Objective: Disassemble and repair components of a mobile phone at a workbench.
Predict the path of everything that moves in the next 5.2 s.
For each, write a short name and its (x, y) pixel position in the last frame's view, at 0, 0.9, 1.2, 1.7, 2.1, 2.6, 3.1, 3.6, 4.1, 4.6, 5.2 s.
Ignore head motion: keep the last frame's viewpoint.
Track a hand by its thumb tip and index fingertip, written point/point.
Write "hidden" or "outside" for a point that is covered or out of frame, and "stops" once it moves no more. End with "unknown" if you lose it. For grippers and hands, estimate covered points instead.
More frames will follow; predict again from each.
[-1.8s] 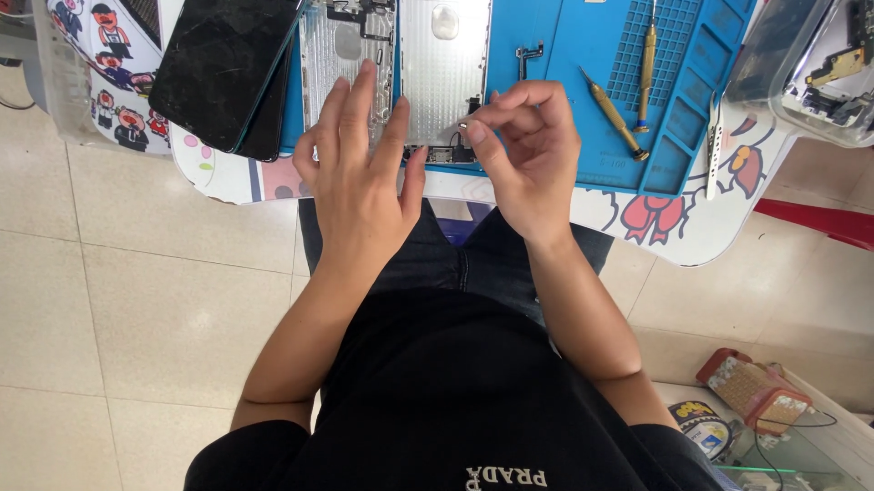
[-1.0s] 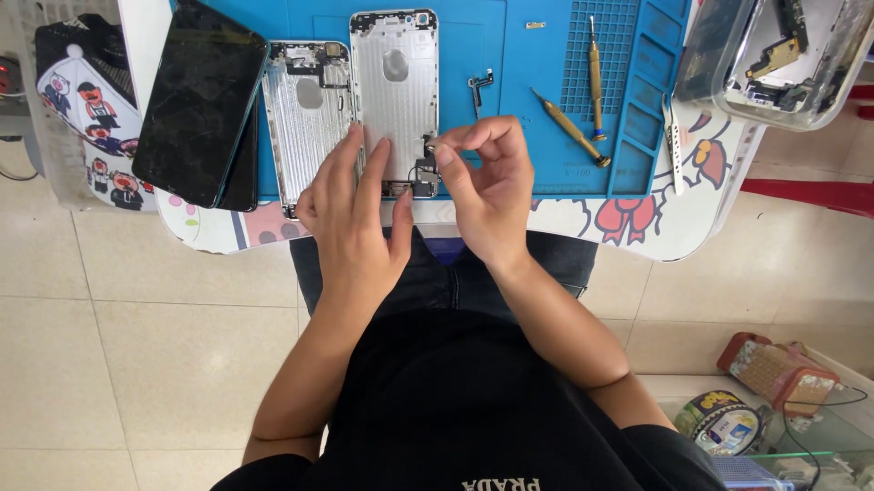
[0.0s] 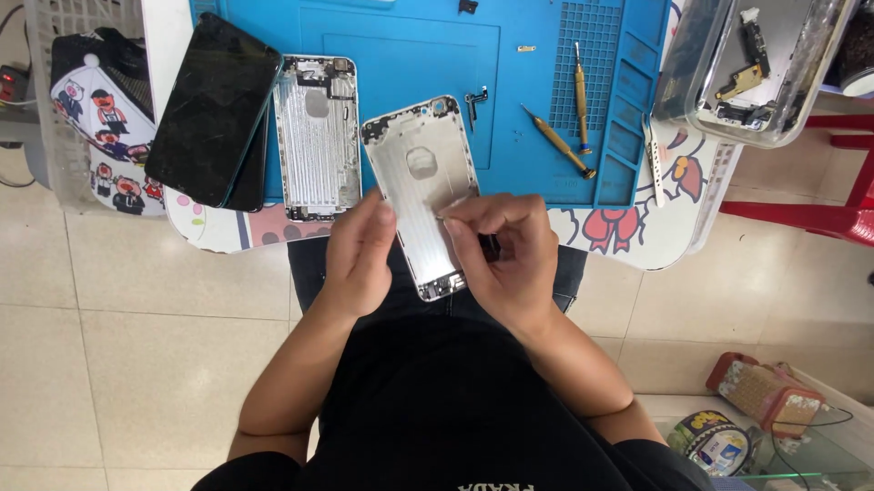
silver phone back housing: (426, 195) (458, 327) (461, 331) (457, 333) (459, 336) (464, 332) (457, 327) (453, 321) (442, 321) (421, 320) (427, 319)
tiny metal side button: (441, 218) (484, 276) (476, 281) (472, 276) (473, 275) (473, 274) (461, 272) (441, 276) (412, 272) hidden hidden
left hand: (383, 210)/(413, 190) (443, 283)/(472, 275) (443, 288)/(472, 269) (450, 293)/(474, 277) (454, 292)/(480, 282) (455, 283)/(478, 278) (450, 277)/(475, 271) (441, 278)/(467, 277) (425, 277)/(451, 277) (394, 278)/(426, 268) (395, 278)/(424, 270)
right hand: (459, 223)/(491, 220) (500, 278)/(529, 230) (488, 283)/(495, 261) (481, 282)/(479, 269) (491, 292)/(463, 274) (482, 276)/(459, 237) (476, 272)/(452, 243) (470, 274)/(438, 258) (427, 275)/(404, 255) (396, 140)/(392, 132) (373, 101)/(393, 102)

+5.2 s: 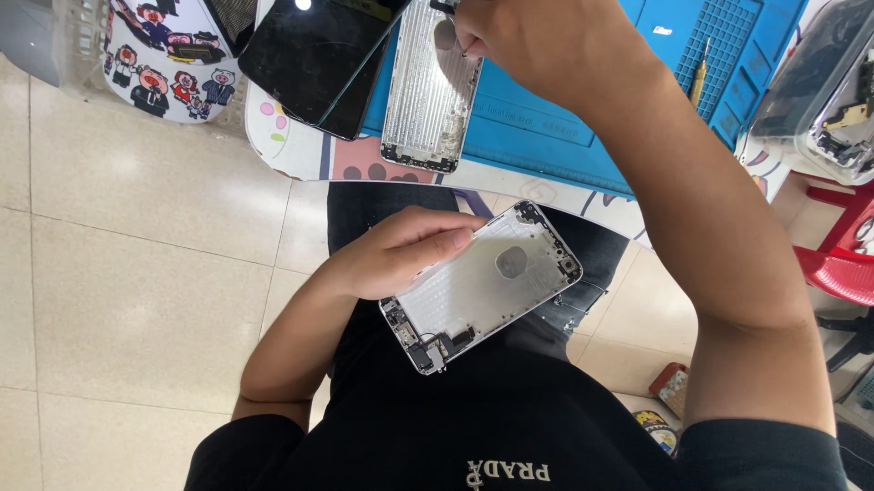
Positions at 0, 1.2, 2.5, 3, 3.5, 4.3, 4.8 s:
silver phone back housing: (479, 286) (501, 293) stops
tiny metal side button: (464, 53) (523, 243) hidden hidden hidden hidden hidden
left hand: (463, 238)/(488, 235) (503, 241)/(524, 237) (497, 240)/(519, 246) (497, 224)/(516, 254) (502, 226)/(517, 260) stops
right hand: (480, 32)/(501, 40) (554, 258)/(540, 243) (534, 257)/(516, 235) (533, 260)/(533, 244) (540, 252)/(534, 236) stops

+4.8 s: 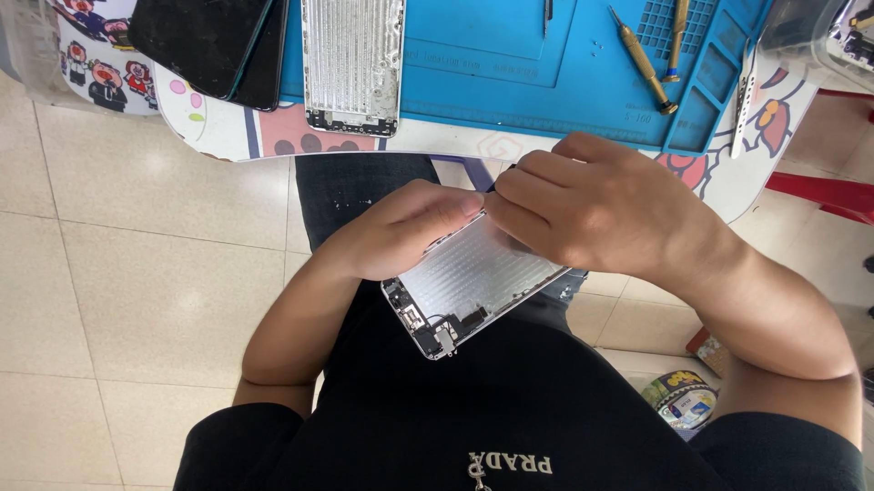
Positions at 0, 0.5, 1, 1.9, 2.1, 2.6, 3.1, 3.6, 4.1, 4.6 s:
silver phone back housing: (481, 269) (481, 269) (480, 270) (507, 249) (506, 246) (511, 233) (520, 233) (520, 231) (524, 195) (495, 171)
left hand: (472, 203)/(498, 227) (475, 204)/(492, 233) (474, 203)/(501, 224) (485, 202)/(506, 190) (501, 195)/(503, 200) (512, 185)/(506, 191) (511, 186)/(520, 175) (496, 170)/(511, 173) (527, 281)/(507, 104) (513, 225)/(499, 112)
right hand: (502, 223)/(501, 201) (501, 221)/(505, 202) (502, 218)/(499, 198) (586, 257)/(545, 127) (572, 260)/(548, 138) (545, 245)/(556, 138) (564, 234)/(573, 133) (578, 231)/(583, 133) (624, 213)/(620, 114) (717, 164)/(664, 48)

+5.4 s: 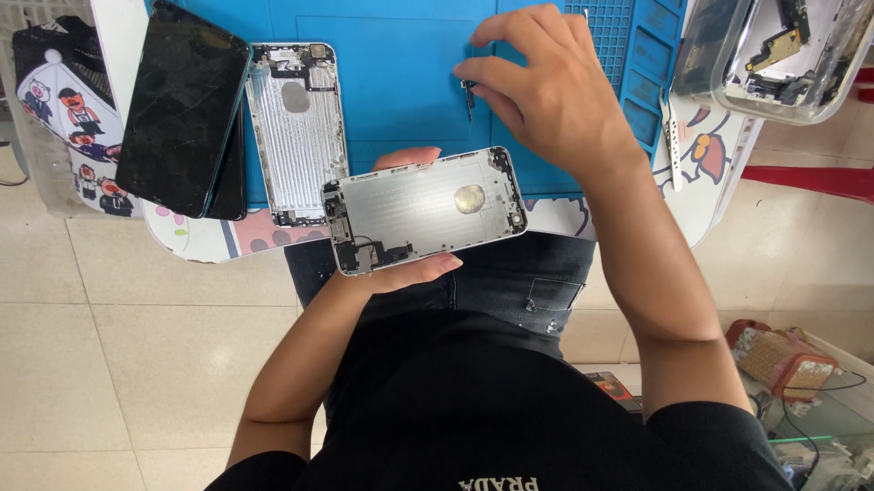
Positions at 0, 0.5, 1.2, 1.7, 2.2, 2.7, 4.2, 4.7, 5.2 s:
black flex cable with metal bracket: (468, 91) (466, 85) (449, 186) (459, 164) (455, 165) (463, 163) (481, 173) stops
left hand: (456, 258)/(429, 158) (455, 256)/(430, 159) (456, 251)/(417, 151) (457, 254)/(419, 160) (454, 260)/(417, 164) (450, 263)/(419, 165) (450, 267)/(430, 174) stops
right hand: (485, 88)/(476, 75) (481, 79)/(492, 70) (449, 184)/(463, 176) (475, 159)/(480, 157) (474, 158)/(484, 154) (477, 154)/(486, 154) (491, 163)/(488, 157) (494, 164)/(487, 159) (488, 171)/(478, 165)

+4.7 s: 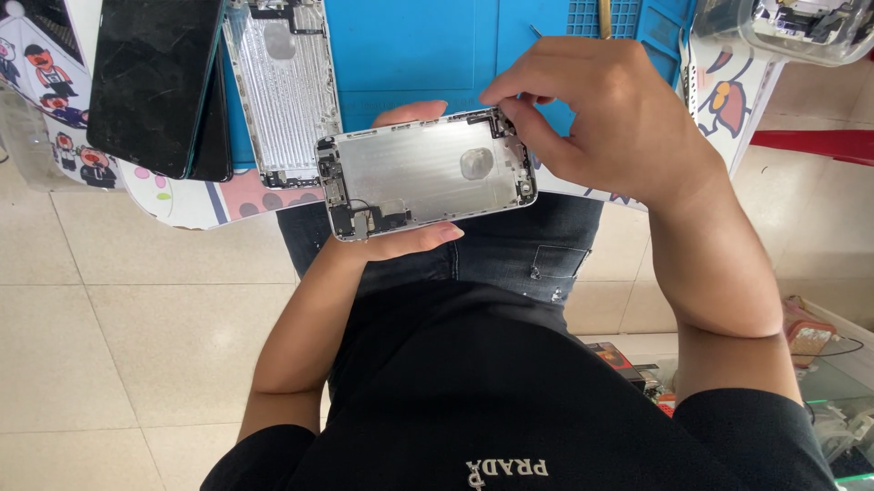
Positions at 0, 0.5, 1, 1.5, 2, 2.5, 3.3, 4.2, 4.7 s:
silver phone back housing: (426, 175) (426, 177) (424, 174) (427, 174) (487, 272) (473, 285) (453, 300) (444, 303) (440, 302)
black flex cable with metal bracket: (489, 120) (488, 121) (489, 120) (494, 122) (534, 190) (502, 214) (498, 221) stops
left hand: (456, 231)/(433, 127) (458, 234)/(432, 129) (453, 228)/(429, 125) (450, 238)/(427, 124) (444, 284)/(459, 194) (478, 225)/(483, 209) (480, 227)/(478, 219) (479, 230)/(473, 231) (478, 226)/(463, 234)
right hand: (508, 108)/(500, 101) (500, 117)/(490, 109) (516, 107)/(501, 106) (525, 201)/(519, 97) (576, 292)/(541, 162) (546, 310)/(500, 182) (526, 323)/(520, 218) (521, 332)/(531, 198) (513, 331)/(526, 204)

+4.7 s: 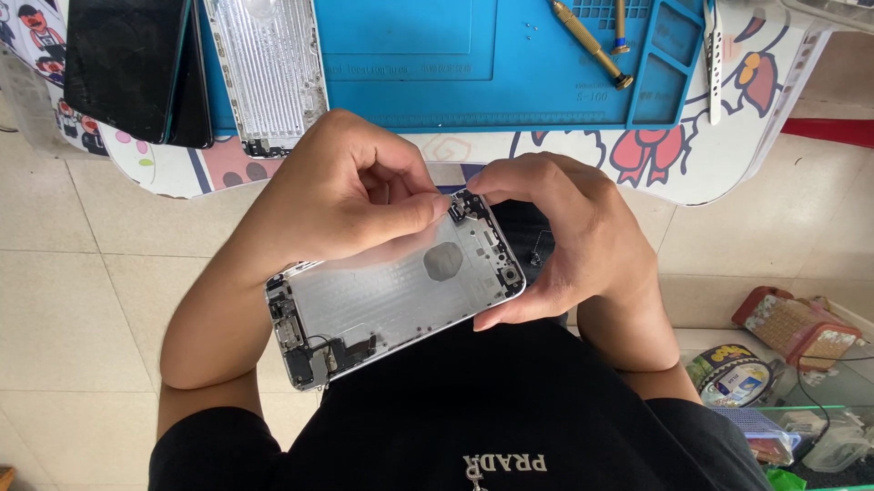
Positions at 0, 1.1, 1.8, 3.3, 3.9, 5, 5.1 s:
black flex cable with metal bracket: (459, 207) (455, 211) (454, 209) (447, 203) (444, 203) (446, 198) (446, 194)
left hand: (442, 210)/(428, 218) (444, 209)/(428, 220) (436, 204)/(424, 210) (419, 205)/(426, 194) (410, 208)/(422, 196) (411, 202)/(422, 192) (412, 199)/(424, 188)
right hand: (473, 326)/(491, 187) (458, 320)/(482, 171) (467, 320)/(462, 186) (469, 316)/(473, 192) (463, 317)/(470, 183) (465, 313)/(481, 177) (463, 310)/(481, 170)

